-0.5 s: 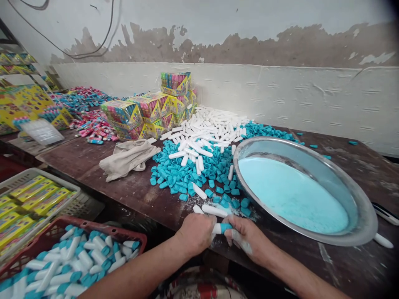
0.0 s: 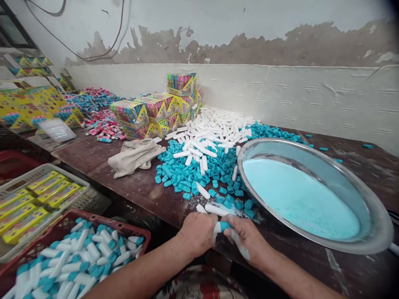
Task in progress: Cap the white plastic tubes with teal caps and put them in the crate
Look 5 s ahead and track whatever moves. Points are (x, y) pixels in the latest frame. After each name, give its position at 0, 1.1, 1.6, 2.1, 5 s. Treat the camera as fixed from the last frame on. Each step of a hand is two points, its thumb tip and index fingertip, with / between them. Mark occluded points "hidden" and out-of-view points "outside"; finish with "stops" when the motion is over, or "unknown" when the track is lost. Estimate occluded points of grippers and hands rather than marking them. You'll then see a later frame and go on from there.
white plastic tube: (216, 210) (216, 210) (220, 213) (240, 226) (285, 193)
left hand: (212, 232)/(212, 227) (202, 210)/(208, 205) (212, 213)/(218, 210) (241, 237)/(238, 226) (220, 208)/(223, 198)

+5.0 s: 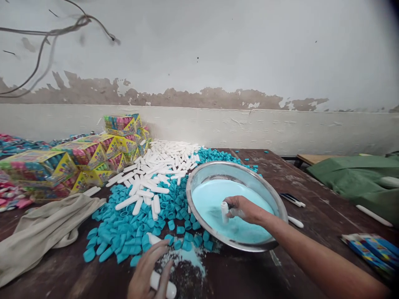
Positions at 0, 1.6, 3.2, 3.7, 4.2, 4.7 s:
white plastic tube: (225, 213) (141, 271) (137, 282) (137, 281) (148, 268) (160, 282)
teal cap: hidden hidden hidden hidden (165, 252) (172, 268)
left hand: (170, 263)/(171, 247) (147, 268)/(151, 269) (142, 282)/(148, 283) (142, 281)/(149, 268) (155, 266)/(160, 259) (168, 290)/(166, 290)
right hand: (232, 217)/(229, 216) (183, 244)/(179, 243) unknown

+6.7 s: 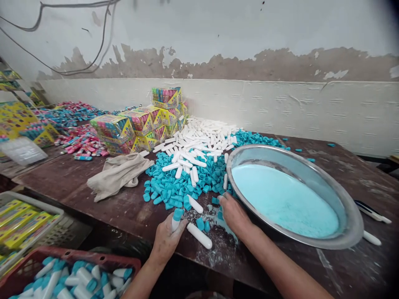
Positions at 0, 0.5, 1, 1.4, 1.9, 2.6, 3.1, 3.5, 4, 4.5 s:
white plastic tube: (175, 223) (191, 220) (185, 220) (178, 222) (180, 225) (197, 245) hidden hidden hidden hidden
teal cap: (178, 214) (196, 211) (188, 210) (181, 213) (184, 215) (206, 238) hidden hidden hidden hidden
left hand: (185, 220)/(184, 220) (199, 221)/(199, 218) (196, 219)/(196, 216) (186, 218)/(187, 217) (189, 221)/(190, 222) (207, 249)/(202, 242) (77, 296)/(71, 290) (155, 216)/(148, 205) (159, 207)/(143, 199) unknown
right hand: (225, 203)/(219, 203) (208, 218)/(207, 217) (213, 212)/(209, 214) (206, 189)/(207, 189) (207, 204)/(206, 204) (202, 240)/(208, 242) (244, 239)/(239, 229) (253, 254)/(251, 237) (262, 269)/(263, 247) (266, 267)/(268, 249)

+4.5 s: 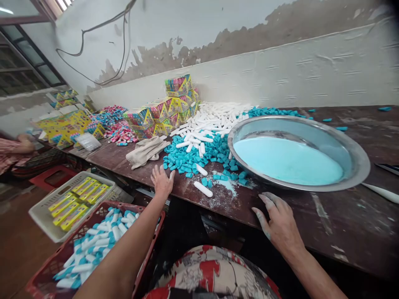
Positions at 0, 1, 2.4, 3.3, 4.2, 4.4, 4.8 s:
white plastic tube: (203, 189) (203, 189) (203, 189) (203, 189) (204, 185) (195, 174) (201, 184)
right hand: (256, 208)/(259, 196) (259, 208)/(259, 197) (260, 208)/(260, 198) (259, 209)/(257, 197) (259, 210)/(259, 199) (260, 210)/(258, 199) (224, 191)/(220, 180)

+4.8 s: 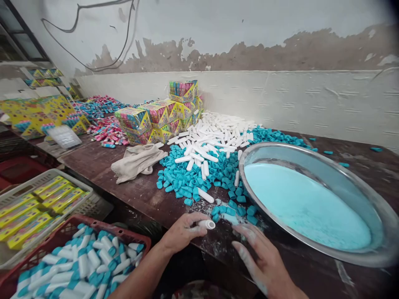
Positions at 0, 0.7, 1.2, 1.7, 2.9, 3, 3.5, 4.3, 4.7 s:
white plastic tube: (206, 224) (314, 212) (296, 204) (284, 199) (280, 200) (285, 198) (288, 197) (216, 195) (190, 205)
left hand: (209, 232)/(212, 227) (189, 217)/(188, 209) (189, 214)/(189, 204) (188, 214)/(188, 205) (199, 209)/(202, 199) (228, 205)/(233, 192) (284, 197)/(295, 201) (221, 199)/(220, 200) (194, 209)/(194, 210)
right hand: (238, 246)/(234, 230) (306, 208)/(298, 213) (284, 204)/(277, 207) (290, 203)/(283, 205) (284, 200)/(279, 197) (292, 201)/(287, 197) (314, 220)/(302, 204) (234, 196)/(230, 196) (218, 208)/(218, 205)

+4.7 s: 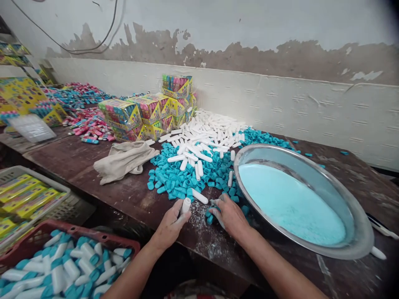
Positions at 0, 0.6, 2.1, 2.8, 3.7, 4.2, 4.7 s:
white plastic tube: (185, 208) (181, 208) (177, 214) (179, 212) (204, 228) (210, 237) (184, 220)
teal cap: hidden hidden hidden (203, 189) (215, 221) (219, 233) (191, 212)
left hand: (189, 212)/(189, 213) (187, 212)/(187, 213) (184, 216)/(183, 219) (185, 215)/(185, 218) (209, 236)/(208, 238) (213, 241)/(210, 236) (195, 223)/(190, 225)
right hand: (212, 209)/(213, 206) (219, 191)/(214, 191) (202, 193)/(198, 193) (208, 190)/(202, 188) (217, 221)/(216, 223) (218, 233)/(224, 234) (231, 220)/(229, 227)

